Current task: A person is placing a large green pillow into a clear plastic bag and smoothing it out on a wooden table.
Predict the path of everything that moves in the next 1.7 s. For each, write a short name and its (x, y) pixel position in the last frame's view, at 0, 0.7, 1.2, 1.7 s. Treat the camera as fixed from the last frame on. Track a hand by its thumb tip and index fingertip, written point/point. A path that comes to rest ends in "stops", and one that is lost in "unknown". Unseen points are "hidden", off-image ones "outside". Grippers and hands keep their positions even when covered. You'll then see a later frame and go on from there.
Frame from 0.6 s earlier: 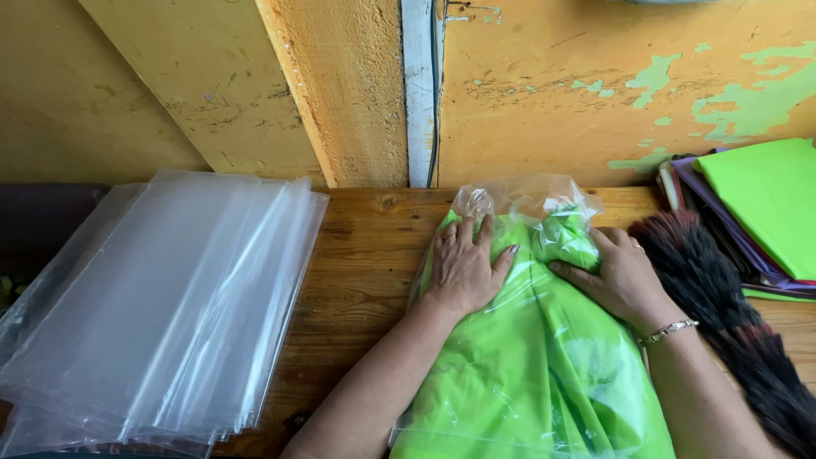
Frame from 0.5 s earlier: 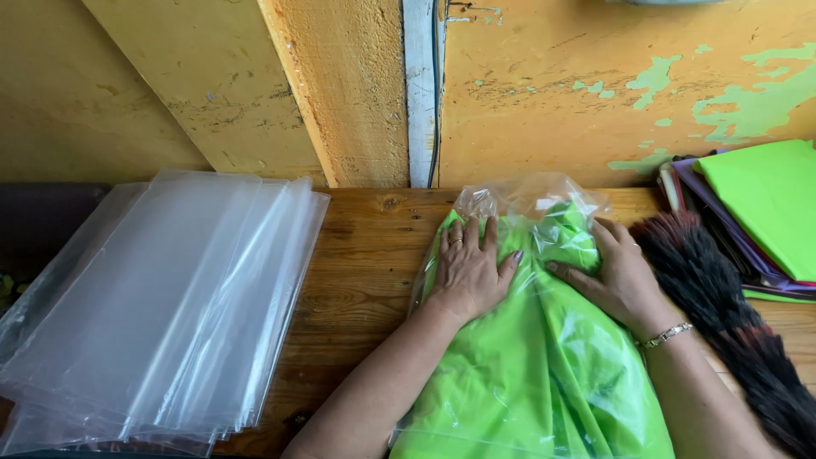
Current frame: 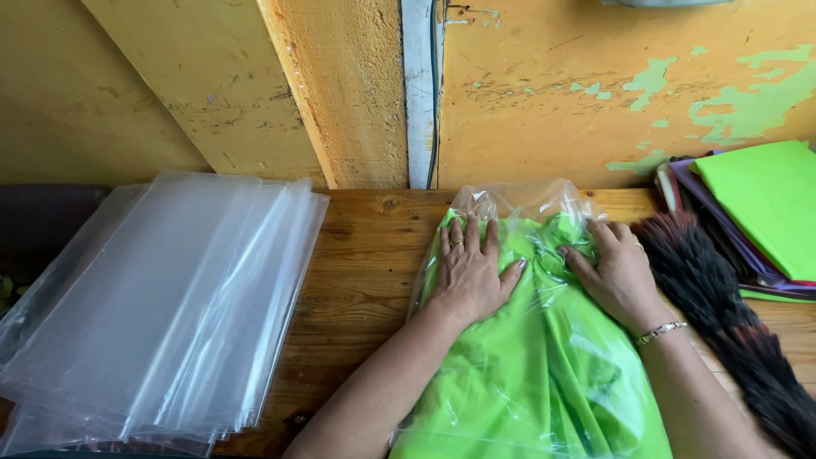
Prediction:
right hand: (563, 252)/(582, 227) (546, 268)/(564, 246) (554, 259)/(574, 249) (551, 259)/(575, 252)

